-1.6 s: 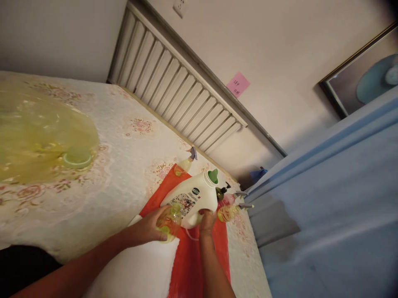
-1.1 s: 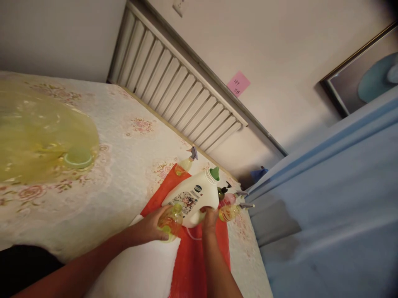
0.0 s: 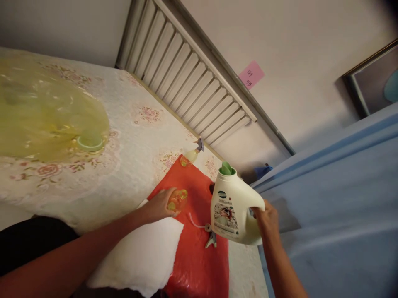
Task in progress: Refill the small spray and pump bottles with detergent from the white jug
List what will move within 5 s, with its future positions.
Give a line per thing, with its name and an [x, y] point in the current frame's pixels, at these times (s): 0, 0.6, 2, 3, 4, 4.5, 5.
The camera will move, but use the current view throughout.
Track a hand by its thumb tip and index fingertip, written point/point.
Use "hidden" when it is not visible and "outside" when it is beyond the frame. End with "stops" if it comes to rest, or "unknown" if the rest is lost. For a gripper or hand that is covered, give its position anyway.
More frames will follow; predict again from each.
white detergent jug: [235, 209] [233, 242] [232, 234] [235, 231] stops
right hand: [253, 202]/[251, 206] [249, 230]/[249, 235] [245, 220]/[243, 223] [248, 215]/[244, 216] stops

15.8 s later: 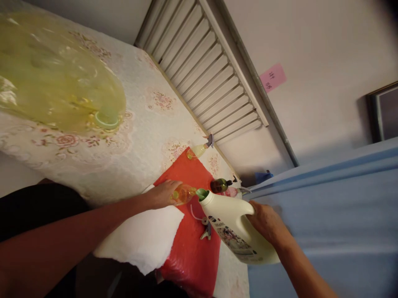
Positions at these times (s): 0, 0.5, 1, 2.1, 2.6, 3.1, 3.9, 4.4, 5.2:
white detergent jug: [237, 227] [237, 227] [237, 227] [233, 230] [228, 193] [208, 171] stops
clear yellow spray bottle: [183, 195] [183, 195] [183, 195] [182, 194] [182, 194] [182, 193] [182, 194] [187, 209] [197, 234]
grey spray trigger head with tube: [207, 229] [207, 229] [207, 229] [207, 229] [207, 229] [207, 229] [215, 230] [221, 236] outside
right hand: [251, 213]/[246, 213] [251, 212]/[247, 214] [250, 213]/[247, 214] [243, 220]/[241, 220] [243, 194]/[242, 193] [217, 179]/[217, 177] [215, 226]/[216, 225] [214, 231]/[214, 228] [247, 284]/[246, 277]

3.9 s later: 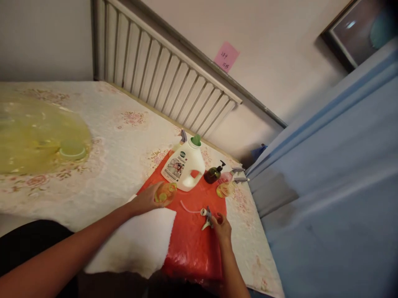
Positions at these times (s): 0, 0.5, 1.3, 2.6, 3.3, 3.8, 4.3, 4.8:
clear yellow spray bottle: [165, 195] [175, 207] [192, 228] stops
grey spray trigger head with tube: [208, 217] [216, 221] [259, 267] [248, 241] [220, 231] [225, 231] [222, 232] [223, 237]
right hand: [212, 215]/[216, 213] [213, 219]/[214, 217] [251, 257]/[252, 252] [237, 222]/[233, 213] [216, 226]/[217, 212] [222, 225]/[223, 220] stops

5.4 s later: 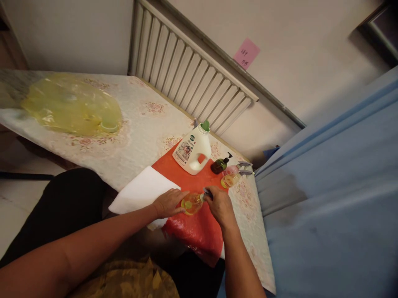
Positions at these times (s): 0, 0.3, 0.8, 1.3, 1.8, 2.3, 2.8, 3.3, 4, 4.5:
grey spray trigger head with tube: [207, 194] [206, 193] [203, 194] [203, 193] [204, 196] [209, 199] [206, 203] [202, 203] [205, 199] [202, 198]
left hand: [186, 211]/[189, 193] [187, 211]/[189, 193] [187, 210]/[189, 193] [186, 210]/[189, 194] [186, 210]/[189, 194] [186, 210]/[188, 194] [186, 210]/[188, 195] [185, 201]/[189, 192] [200, 198]/[201, 196] [200, 205]/[201, 194]
right hand: [208, 195]/[204, 191] [207, 194]/[202, 192] [203, 196]/[200, 193] [203, 194]/[201, 190] [204, 194]/[200, 195] [213, 193]/[203, 192] [202, 191]/[202, 197] [201, 187]/[200, 195] [211, 192]/[202, 184] [206, 195]/[199, 193]

